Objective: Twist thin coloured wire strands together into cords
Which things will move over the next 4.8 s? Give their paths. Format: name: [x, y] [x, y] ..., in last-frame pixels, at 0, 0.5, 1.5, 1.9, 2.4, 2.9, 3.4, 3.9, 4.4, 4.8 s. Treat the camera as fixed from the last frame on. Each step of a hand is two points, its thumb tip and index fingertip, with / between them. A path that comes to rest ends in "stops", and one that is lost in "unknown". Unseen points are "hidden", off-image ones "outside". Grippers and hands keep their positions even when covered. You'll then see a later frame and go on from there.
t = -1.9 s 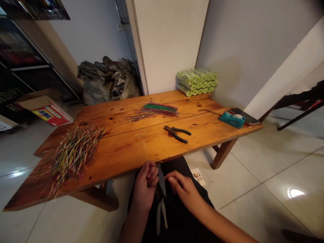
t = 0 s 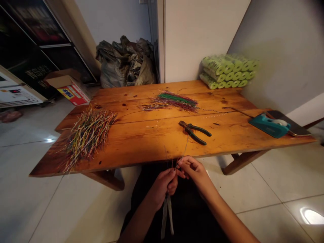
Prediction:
bunch of thin coloured wire strands: [176, 166] [176, 165] [180, 166] [179, 161] [186, 167] [159, 162] [143, 157] [145, 155] [148, 156] [150, 155]
left hand: [177, 169]/[183, 177] [177, 168]/[183, 178] [173, 160]/[178, 169] [182, 166]/[180, 182] [185, 171]/[180, 185] [161, 162]/[160, 174] [147, 157]/[150, 165] [147, 157]/[151, 165] [150, 157]/[154, 166] [153, 157]/[157, 165]
right hand: [179, 162]/[179, 164] [180, 162]/[181, 161] [186, 156]/[187, 156] [185, 160]/[179, 157] [183, 171]/[180, 170] [170, 144]/[166, 143] [150, 136]/[149, 130] [149, 144]/[146, 133] [156, 150]/[151, 144] [172, 163]/[163, 158]

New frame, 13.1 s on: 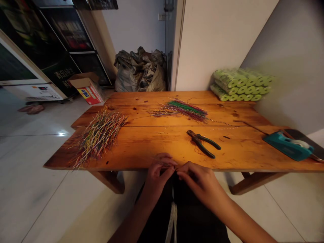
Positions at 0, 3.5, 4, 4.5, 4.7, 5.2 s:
bunch of thin coloured wire strands: [175, 169] hidden [177, 152] [178, 155] [180, 156] [178, 168]

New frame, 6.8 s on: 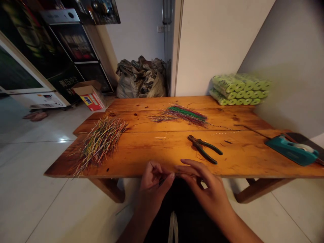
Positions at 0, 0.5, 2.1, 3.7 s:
bunch of thin coloured wire strands: [175, 173] [172, 168] [173, 170] [170, 170]
left hand: [173, 172]/[160, 173] [176, 169]/[177, 169] [159, 156]/[156, 148] [156, 157]/[157, 157]
right hand: [184, 175]/[180, 163] [177, 175]/[174, 186] [183, 189]/[181, 204] [180, 189]/[182, 201]

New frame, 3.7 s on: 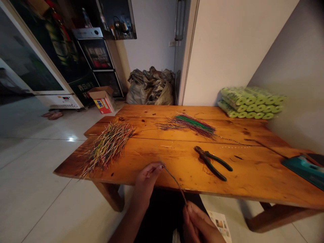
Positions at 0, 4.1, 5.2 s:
bunch of thin coloured wire strands: [177, 182] [212, 160] [185, 176]
left hand: [163, 167]/[163, 166] [188, 163]/[190, 165] [188, 173]/[190, 175]
right hand: [187, 205]/[188, 220] [248, 156]/[241, 160] [203, 195]/[197, 192]

